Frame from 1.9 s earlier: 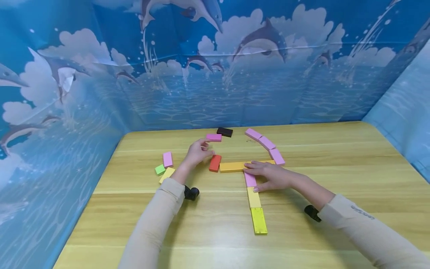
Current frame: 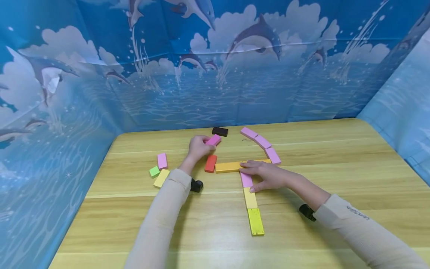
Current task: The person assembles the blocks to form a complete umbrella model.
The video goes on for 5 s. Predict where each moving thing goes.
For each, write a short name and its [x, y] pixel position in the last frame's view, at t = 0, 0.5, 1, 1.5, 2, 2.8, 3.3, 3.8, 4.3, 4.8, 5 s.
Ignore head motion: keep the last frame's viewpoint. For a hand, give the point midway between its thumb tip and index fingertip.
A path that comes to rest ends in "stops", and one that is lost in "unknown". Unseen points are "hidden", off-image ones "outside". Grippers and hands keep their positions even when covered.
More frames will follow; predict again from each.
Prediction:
magenta block: [214, 141] [220, 148] stops
left hand: [220, 144] [226, 150] [225, 150] [224, 150] [223, 150] [223, 153] [222, 151] [220, 139] [225, 132] stops

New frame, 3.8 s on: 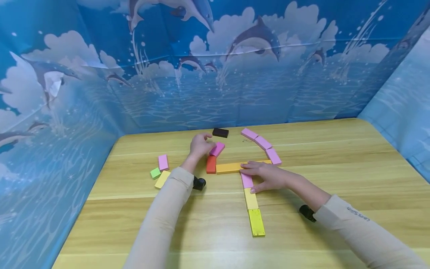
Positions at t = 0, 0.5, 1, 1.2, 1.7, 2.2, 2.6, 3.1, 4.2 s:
black block: [220, 133] [220, 133] [222, 133] [222, 134] [221, 133] [231, 135] stops
left hand: [220, 140] [225, 133] [226, 130] [226, 131] [226, 135] [235, 137] [239, 139] [238, 139] [227, 148]

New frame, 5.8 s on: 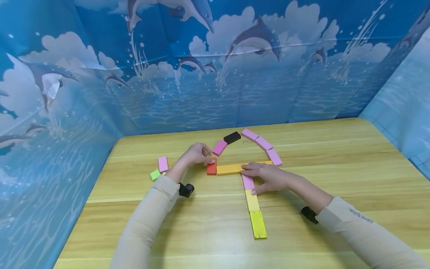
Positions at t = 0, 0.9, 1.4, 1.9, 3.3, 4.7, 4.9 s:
left hand: [219, 157] [220, 160] [220, 158] [222, 145] [253, 136] unknown

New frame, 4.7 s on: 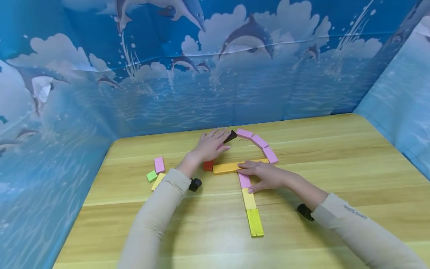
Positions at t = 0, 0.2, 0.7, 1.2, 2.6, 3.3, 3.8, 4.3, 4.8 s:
pale yellow block: [159, 180] [159, 180] [159, 180] [159, 180] [159, 183] [158, 181] [154, 173] stops

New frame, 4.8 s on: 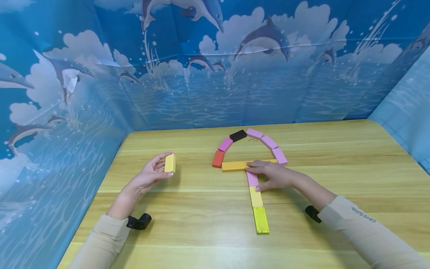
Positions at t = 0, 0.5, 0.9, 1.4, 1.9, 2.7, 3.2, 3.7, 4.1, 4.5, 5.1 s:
pale yellow block: [170, 164] [174, 166] [179, 171] [188, 179] [202, 199] [229, 228] [241, 232] [250, 237] stops
left hand: [179, 164] [179, 161] [184, 166] [195, 174] [209, 194] [233, 226] [245, 232] [253, 239] [256, 239] [256, 239] [222, 192]

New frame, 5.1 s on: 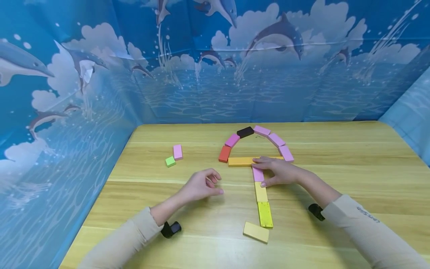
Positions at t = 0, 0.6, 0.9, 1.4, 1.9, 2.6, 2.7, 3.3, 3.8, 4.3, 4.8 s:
light pink block: [177, 152] [177, 152] [177, 152] [178, 151] [179, 151] [180, 149] [180, 149] [191, 156] [197, 164] [210, 176] [221, 193]
left hand: [228, 187] [188, 154] [185, 149] [185, 148] [186, 150] [187, 144] [187, 144] [198, 151] [205, 159] [218, 171] [230, 187]

